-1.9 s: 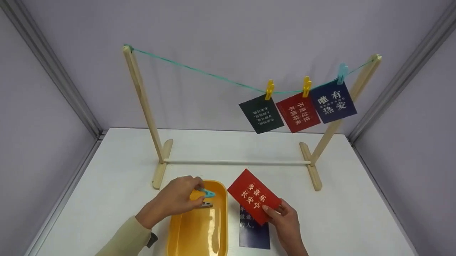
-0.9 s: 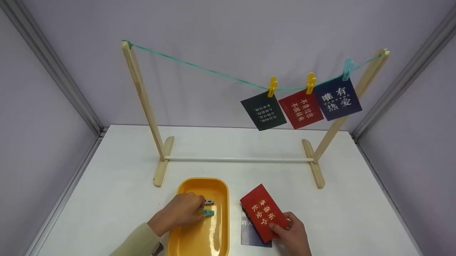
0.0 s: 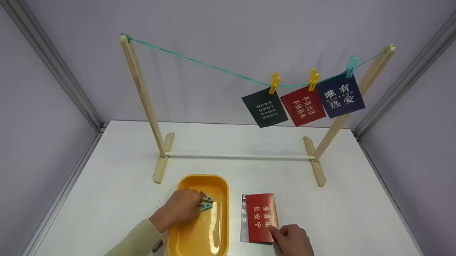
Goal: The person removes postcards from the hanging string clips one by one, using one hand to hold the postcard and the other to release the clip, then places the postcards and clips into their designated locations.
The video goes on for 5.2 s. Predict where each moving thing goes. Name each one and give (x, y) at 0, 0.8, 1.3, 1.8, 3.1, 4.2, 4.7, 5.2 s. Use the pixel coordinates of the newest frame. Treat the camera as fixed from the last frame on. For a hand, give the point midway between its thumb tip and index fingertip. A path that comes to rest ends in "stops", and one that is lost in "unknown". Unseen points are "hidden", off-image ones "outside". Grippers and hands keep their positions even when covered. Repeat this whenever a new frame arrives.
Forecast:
left hand: (198, 204) (200, 202) (201, 201) (199, 189) (214, 145) (224, 121) (231, 111) (243, 94)
right hand: (272, 232) (272, 232) (275, 226) (278, 218) (271, 191) (262, 168) (261, 164) (260, 155)

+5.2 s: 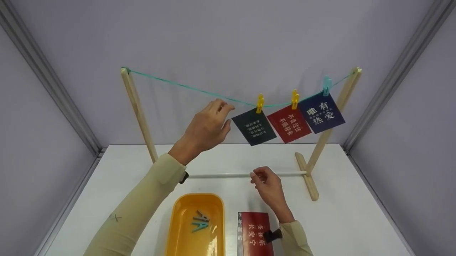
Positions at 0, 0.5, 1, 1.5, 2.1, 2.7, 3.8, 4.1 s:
left hand: (232, 114) (235, 111) (241, 105) (252, 101) (260, 103) (260, 101) (265, 101) (264, 103)
right hand: (252, 172) (250, 166) (250, 159) (254, 151) (261, 144) (255, 145) stops

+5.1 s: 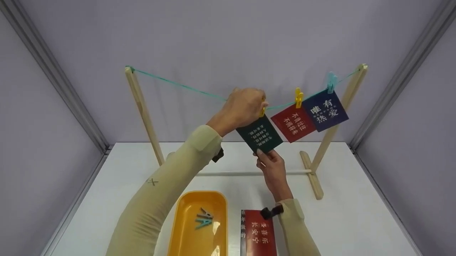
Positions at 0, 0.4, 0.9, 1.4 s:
yellow clothespin: (262, 112) (263, 110) (262, 107) (263, 100)
left hand: (266, 105) (267, 103) (267, 101) (267, 95)

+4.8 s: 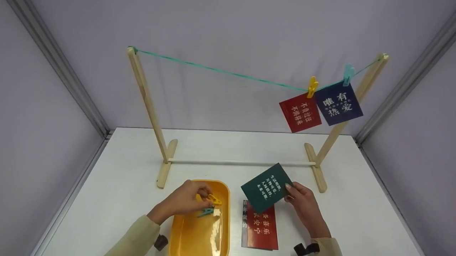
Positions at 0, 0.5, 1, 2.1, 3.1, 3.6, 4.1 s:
dark green postcard: (268, 188) (269, 203) (262, 214) (260, 224) stops
yellow clothespin: (212, 200) (214, 207) (214, 211) (206, 222) stops
left hand: (214, 198) (216, 204) (214, 209) (202, 215) (200, 219) (200, 202) (208, 175)
right hand: (284, 184) (283, 190) (274, 197) (263, 200) (267, 203) (268, 201) (273, 194)

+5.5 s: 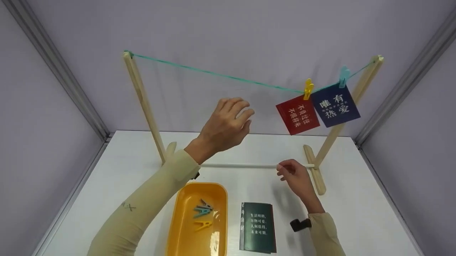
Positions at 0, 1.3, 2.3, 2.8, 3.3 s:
left hand: (251, 116) (271, 94) (299, 87) (307, 86) (310, 90)
right hand: (277, 165) (283, 147) (287, 138) (287, 133) (290, 127)

